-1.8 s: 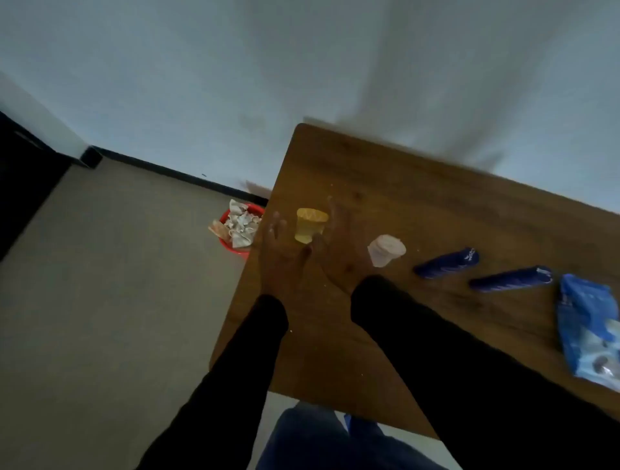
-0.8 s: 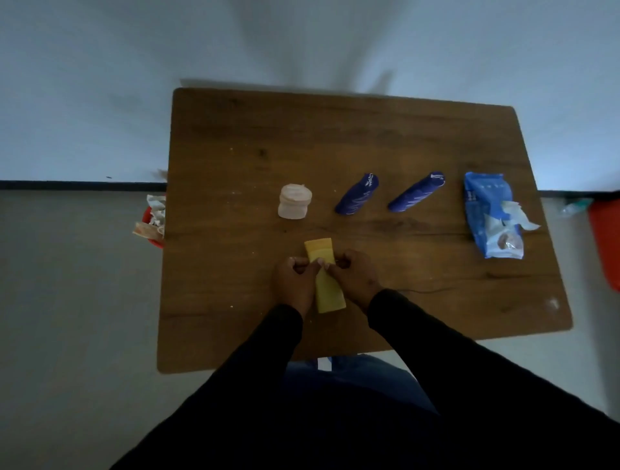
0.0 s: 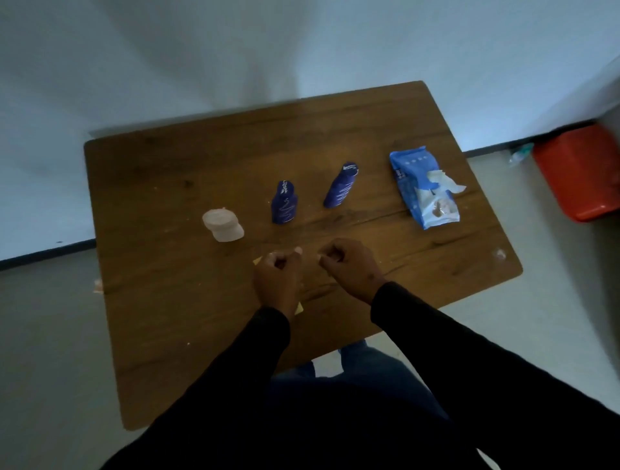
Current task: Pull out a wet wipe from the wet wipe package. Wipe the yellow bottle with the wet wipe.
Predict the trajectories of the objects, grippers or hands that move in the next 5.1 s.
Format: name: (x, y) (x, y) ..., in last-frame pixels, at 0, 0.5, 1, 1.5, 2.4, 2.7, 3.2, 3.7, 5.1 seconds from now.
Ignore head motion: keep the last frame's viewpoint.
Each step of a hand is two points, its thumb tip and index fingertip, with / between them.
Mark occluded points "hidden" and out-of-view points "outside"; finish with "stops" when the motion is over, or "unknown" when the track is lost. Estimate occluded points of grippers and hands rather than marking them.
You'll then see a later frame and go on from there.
yellow lotion bottle: (298, 308) (298, 308) (298, 308) (298, 308) (298, 308) (298, 308) (298, 308) (298, 308) (279, 284)
white wet wipe: (446, 181) (446, 181) (442, 182) (452, 177) (364, 253) (331, 256) (321, 270) (301, 272) (307, 286)
blue wet wipe package: (423, 188) (423, 188) (429, 176) (434, 173) (427, 188) stops
left hand: (296, 248)/(295, 255) (445, 181)/(436, 184) (452, 155)/(462, 170) (457, 176)/(462, 175) (355, 237)/(362, 242) (304, 246)/(317, 253) (287, 250)/(301, 256) (210, 288)/(225, 295) (260, 271)/(254, 272)
right hand: (319, 257)/(322, 260) (444, 194)/(442, 195) (452, 185)/(452, 179) (471, 174)/(466, 182) (372, 225)/(368, 241) (344, 241)/(343, 254) (330, 242)/(324, 255) (314, 240)/(305, 246) (293, 268)/(289, 266)

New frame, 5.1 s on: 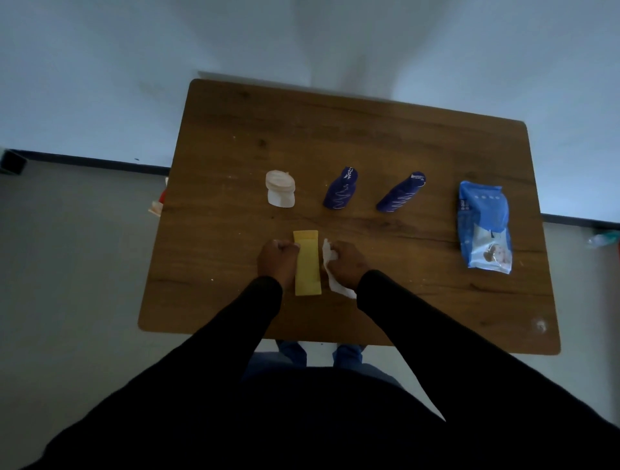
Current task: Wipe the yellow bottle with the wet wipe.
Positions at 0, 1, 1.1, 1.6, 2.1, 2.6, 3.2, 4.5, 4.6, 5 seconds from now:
yellow lotion bottle: (307, 263) (282, 183) (285, 185) (248, 203) (237, 213) (231, 242) (204, 236) (233, 242) (241, 238) (245, 234)
white wet wipe: (332, 273) (350, 175) (335, 141) (226, 163) (237, 132) (220, 202) (250, 168) (277, 205) (307, 153) (319, 168)
left hand: (297, 242)/(290, 242) (254, 134)/(304, 158) (257, 121)/(319, 157) (204, 101)/(293, 140) (138, 83)/(291, 135) (110, 96)/(296, 148) (99, 83)/(289, 164) (150, 86)/(326, 181) (145, 96)/(317, 165) (129, 114)/(305, 164)
right hand: (327, 251)/(324, 249) (356, 155)/(341, 181) (350, 155)/(329, 165) (250, 204)/(183, 87) (249, 186)/(187, 47) (224, 236)/(177, 143) (270, 204)/(191, 94) (283, 238)/(217, 149) (307, 201)/(250, 99) (318, 182)/(286, 135)

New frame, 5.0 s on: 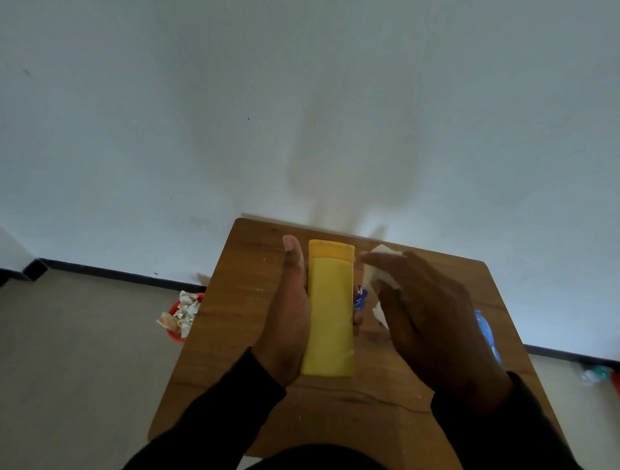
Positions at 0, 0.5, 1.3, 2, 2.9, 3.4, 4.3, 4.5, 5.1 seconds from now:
yellow lotion bottle: (329, 309) (334, 312) (340, 312) (336, 320) (336, 305) (327, 304) stops
white wet wipe: (379, 271) (343, 297) (372, 265) (361, 298) (376, 321) (376, 330) (379, 363) (373, 384) (367, 347)
left hand: (294, 242)/(359, 273) (304, 243)/(371, 279) (311, 241)/(369, 272) (308, 242)/(372, 276) (316, 249)/(348, 267) (300, 246)/(347, 255) (305, 251)/(353, 258) (306, 255)/(354, 261) (310, 248)/(359, 256)
right hand: (377, 279)/(364, 256) (356, 299)/(342, 281) (362, 249)/(360, 247) (344, 284)/(336, 280) (360, 271)/(358, 265) (345, 293)/(340, 289) (350, 301)/(352, 302) (333, 315)/(327, 312) (332, 273)/(333, 273)

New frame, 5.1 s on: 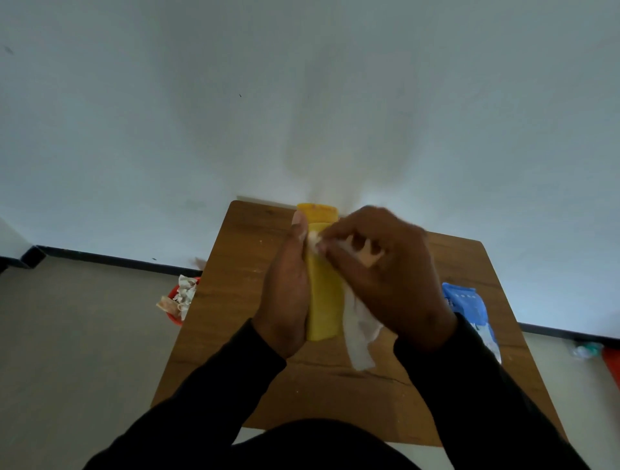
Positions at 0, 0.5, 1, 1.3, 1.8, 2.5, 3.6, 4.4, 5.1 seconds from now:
yellow lotion bottle: (324, 274) (325, 283) (326, 272) (312, 263) (311, 266) (297, 253) (336, 290) (323, 296) (303, 274)
white wet wipe: (357, 315) (355, 313) (370, 296) (352, 300) (356, 323) (342, 336) (365, 298) (390, 297) (342, 318)
left hand: (301, 220)/(351, 228) (297, 216)/(349, 231) (306, 219)/(344, 241) (283, 205)/(326, 222) (282, 211)/(330, 225) (264, 204)/(315, 211) (297, 228)/(351, 239) (305, 234)/(333, 252) (283, 218)/(309, 235)
right hand: (322, 243)/(324, 243) (315, 257)/(316, 256) (341, 238)/(343, 237) (332, 259)/(334, 258) (324, 258)/(327, 260) (318, 298)/(320, 296) (332, 228)/(334, 228) (384, 240)/(377, 231) (309, 319)/(309, 314)

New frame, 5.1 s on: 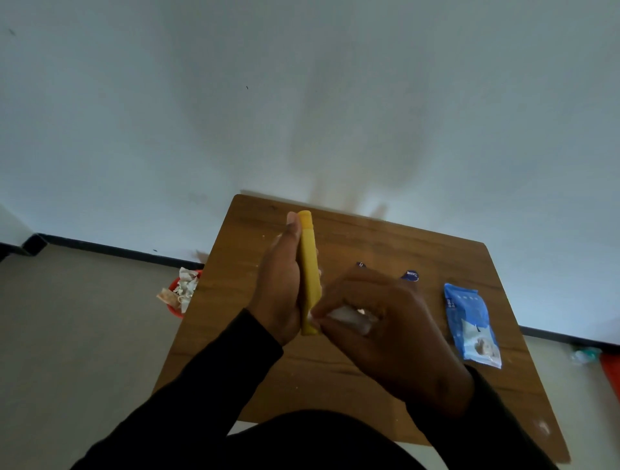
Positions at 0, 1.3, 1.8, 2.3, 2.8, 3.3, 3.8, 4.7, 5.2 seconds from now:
yellow lotion bottle: (309, 271) (342, 299) (341, 297) (343, 289) (333, 278) (331, 276) (328, 275) (323, 257) (308, 255)
white wet wipe: (349, 317) (396, 309) (388, 312) (389, 312) (379, 307) (372, 314) (376, 333) (374, 324) (369, 334)
left hand: (291, 213)/(316, 232) (333, 231)/(377, 258) (322, 227)/(374, 257) (312, 217)/(372, 241) (303, 210)/(365, 236) (307, 213)/(355, 233) (308, 212)/(359, 231) (295, 200)/(345, 212) unknown
right hand: (316, 317)/(315, 312) (355, 252)/(352, 247) (357, 259)/(355, 256) (352, 238)/(347, 232) (357, 262)/(352, 256) (356, 254)/(351, 248) (325, 256)/(329, 248) (330, 260)/(331, 258) (322, 284)/(320, 278)

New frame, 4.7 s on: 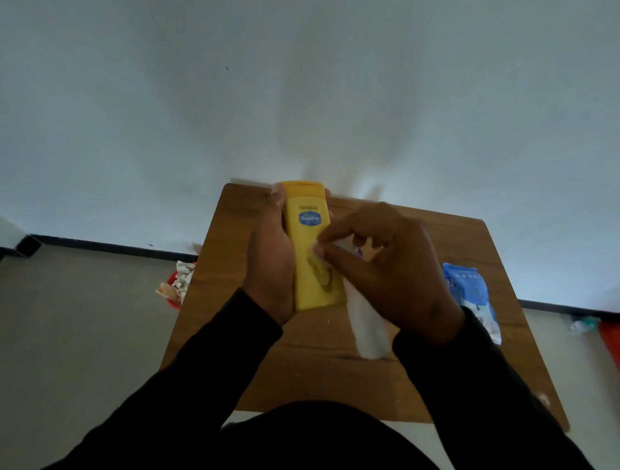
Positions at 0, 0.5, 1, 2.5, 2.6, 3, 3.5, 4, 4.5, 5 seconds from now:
yellow lotion bottle: (311, 246) (296, 245) (281, 244) (342, 284) (344, 285) (317, 268) (309, 266) (319, 271) (336, 272) (335, 272)
white wet wipe: (365, 315) (360, 326) (344, 315) (388, 295) (386, 271) (358, 359) (354, 291) (342, 281) (371, 301) (374, 306)
right hand: (317, 250)/(317, 247) (309, 277)/(306, 270) (327, 261)/(322, 261) (356, 222)/(352, 215) (364, 205)/(361, 201) (338, 288)/(328, 285) (325, 278)/(317, 274) (336, 219)/(321, 215) (345, 215)/(334, 211) (345, 222)/(342, 218)

